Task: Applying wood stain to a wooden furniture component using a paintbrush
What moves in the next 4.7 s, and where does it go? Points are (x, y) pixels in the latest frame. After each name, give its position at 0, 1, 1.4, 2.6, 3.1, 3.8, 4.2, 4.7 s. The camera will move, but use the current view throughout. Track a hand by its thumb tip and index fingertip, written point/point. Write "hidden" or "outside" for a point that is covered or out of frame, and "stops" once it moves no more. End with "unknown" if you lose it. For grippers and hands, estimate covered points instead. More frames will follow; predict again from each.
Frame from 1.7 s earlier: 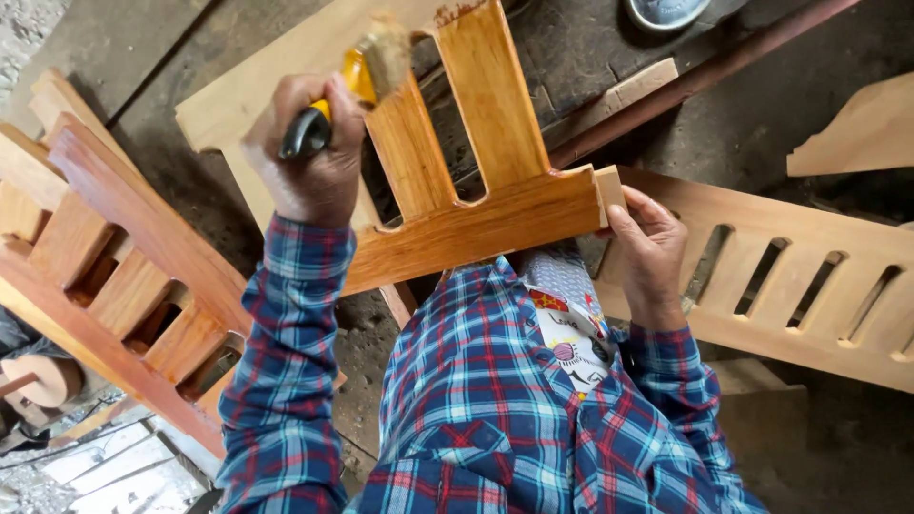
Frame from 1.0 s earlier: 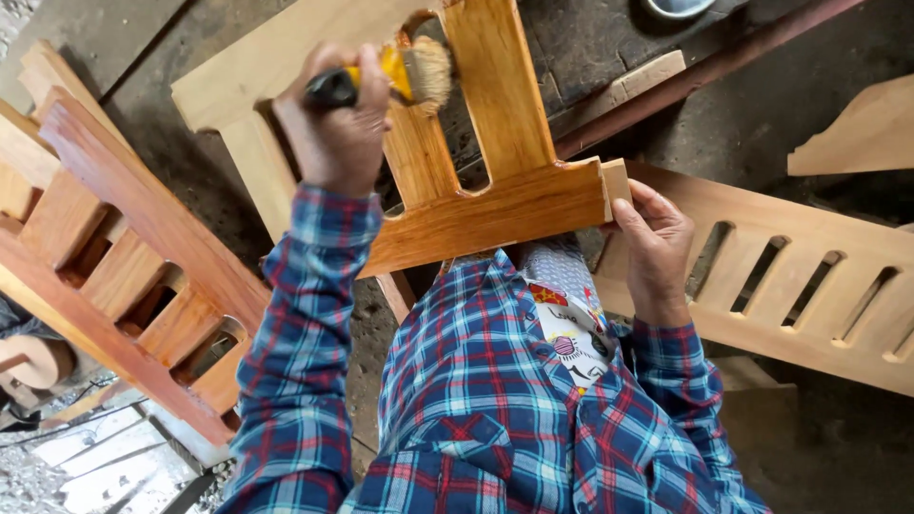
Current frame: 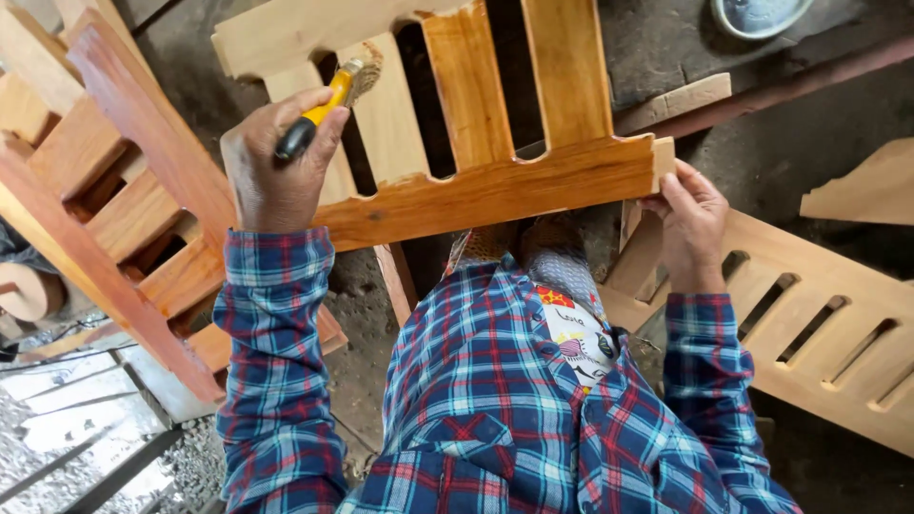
yellow and black paintbrush: (333, 97) (377, 145) (380, 130) (345, 135) (406, 199) (412, 173) (323, 72) (368, 209)
partly stained four-slat wooden panel: (436, 114) (455, 104) (455, 108) (457, 99) (450, 99) (438, 101) stops
left hand: (345, 108)/(328, 93) (381, 155)/(377, 175) (387, 151)/(381, 166) (351, 149)/(353, 152) (418, 207)/(407, 229) (426, 151)/(414, 196) (338, 91)/(332, 102) (377, 222)/(373, 226)
right hand: (666, 176)/(660, 158) (684, 161)/(678, 146) (686, 162)/(679, 146) (687, 160)/(681, 146) (683, 158)/(677, 144) (672, 160)/(666, 149) stops

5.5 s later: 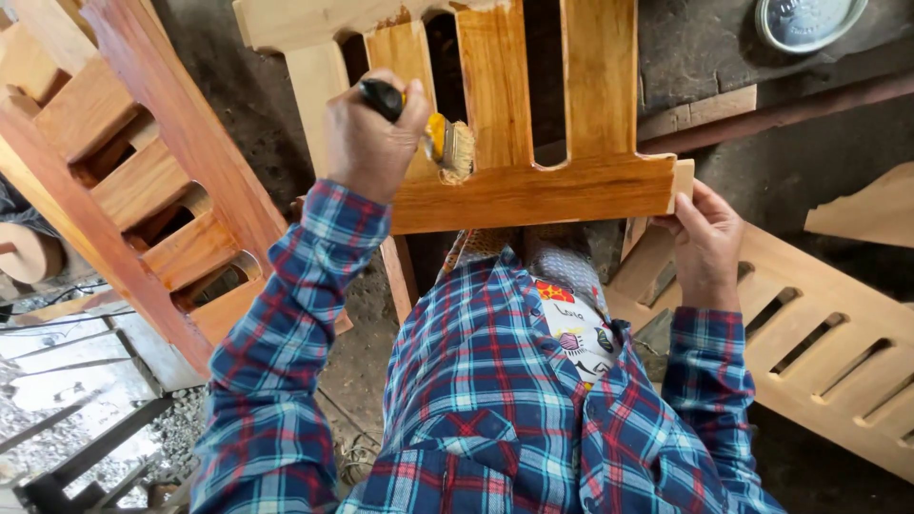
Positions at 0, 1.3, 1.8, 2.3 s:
yellow and black paintbrush: (428, 131) (427, 132) (466, 118) (528, 136)
left hand: (417, 85)/(410, 121) (443, 109)/(429, 132) (467, 71)/(445, 105) (552, 88)/(522, 110)
right hand: (678, 196)/(674, 172) (673, 237)/(677, 207) (673, 236)/(678, 205) (662, 239)/(668, 211)

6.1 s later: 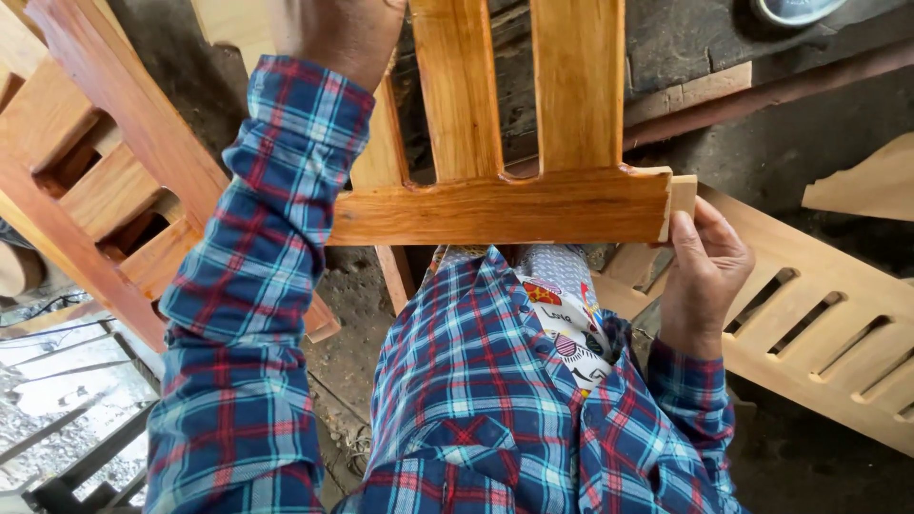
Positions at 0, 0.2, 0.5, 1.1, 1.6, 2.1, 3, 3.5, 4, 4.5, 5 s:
yellow and black paintbrush: hidden (380, 2) (388, 146) (396, 135) (334, 156) (310, 54) (296, 92) (297, 122) (291, 210) (208, 120) (255, 146)
partly stained four-slat wooden panel: (421, 79) (423, 81) (405, 93) (401, 103) (406, 99) (417, 91) (423, 83) (423, 86) (415, 92) (404, 105) (404, 105)
right hand: (678, 214)/(680, 190) (675, 221)/(675, 196) (674, 218)/(686, 196) (675, 216)/(674, 191) (671, 194)/(662, 176) (678, 171)/(671, 161) (720, 135)/(739, 128) (742, 107)/(745, 111) (733, 113)/(734, 95) (730, 153)/(727, 136) (746, 187)/(743, 175)

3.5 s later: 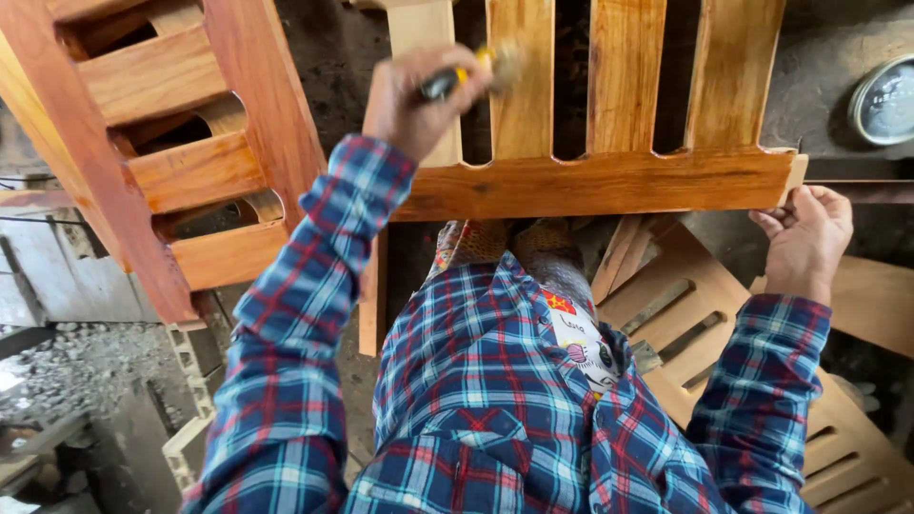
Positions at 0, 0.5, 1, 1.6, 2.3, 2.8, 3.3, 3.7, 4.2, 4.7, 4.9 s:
yellow and black paintbrush: (471, 69) (420, 153) (364, 34) (414, 77) (408, 149) (404, 195) (380, 56) (399, 189) (408, 186) (389, 47) (414, 134)
left hand: (489, 76)/(481, 86) (448, 155)/(426, 159) (416, 65)/(398, 47) (438, 87)/(430, 92) unknown
right hand: (798, 191)/(801, 195) (797, 193)/(799, 179) (791, 225)/(788, 211) (779, 258)/(776, 248) (752, 275)/(749, 265) (733, 287)/(731, 278) (732, 280)/(731, 271) (720, 282)/(719, 275) (717, 289)/(714, 279) (711, 291)/(708, 281) (708, 292)/(706, 284)

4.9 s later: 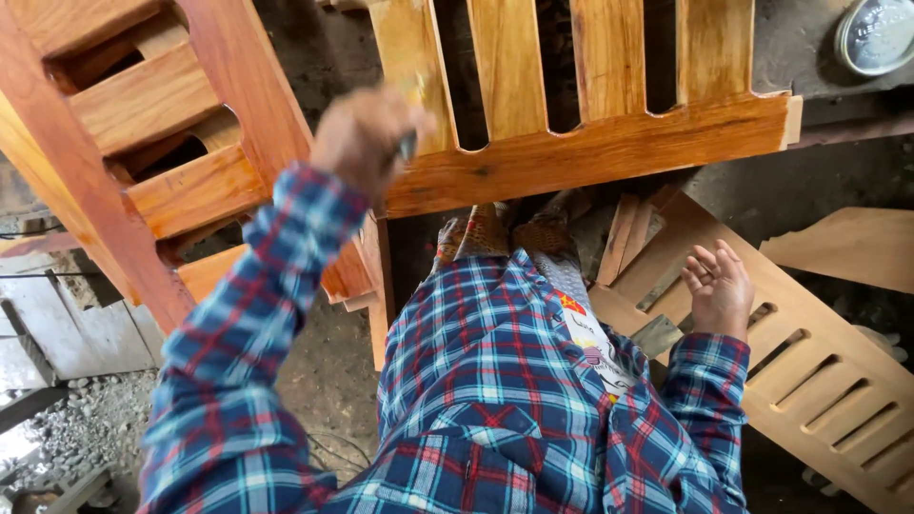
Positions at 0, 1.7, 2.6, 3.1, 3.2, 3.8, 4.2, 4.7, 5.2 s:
yellow and black paintbrush: (413, 117) hidden (393, 105) (456, 122) (475, 112) (584, 151) (589, 142) (369, 98) (441, 135)
right hand: (725, 250)/(721, 243) (692, 264)/(690, 256) (690, 252)/(689, 244) (801, 207)/(808, 198) (858, 176)/(878, 166) outside outside (890, 64)/outside (785, 112)/(770, 124)

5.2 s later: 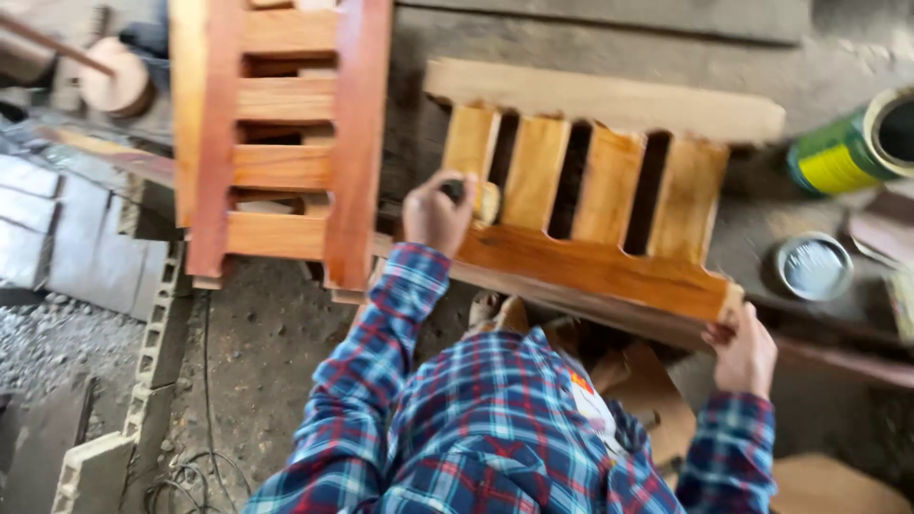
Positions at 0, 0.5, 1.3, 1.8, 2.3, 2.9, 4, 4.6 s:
yellow and black paintbrush: (468, 196) (451, 201) (464, 160) (466, 152) (464, 141) (434, 185) (437, 159) (474, 97)
partly stained four-slat wooden panel: (570, 183) (557, 194) (538, 185) (538, 190) (528, 181) (533, 178) (526, 149) hidden
left hand: (468, 177)/(462, 183) (443, 175)/(437, 188) (459, 126)/(455, 138) (470, 123)/(464, 133) (463, 110)/(454, 125) (442, 159)/(423, 170) (439, 129)/(422, 144) (472, 84)/(462, 84)
right hand: (739, 306)/(727, 311) (729, 337)/(716, 341) (714, 348)/(700, 351) (706, 358)/(691, 360) (719, 351)/(705, 367) (725, 347)/(709, 360) (768, 342)/(750, 359) unknown

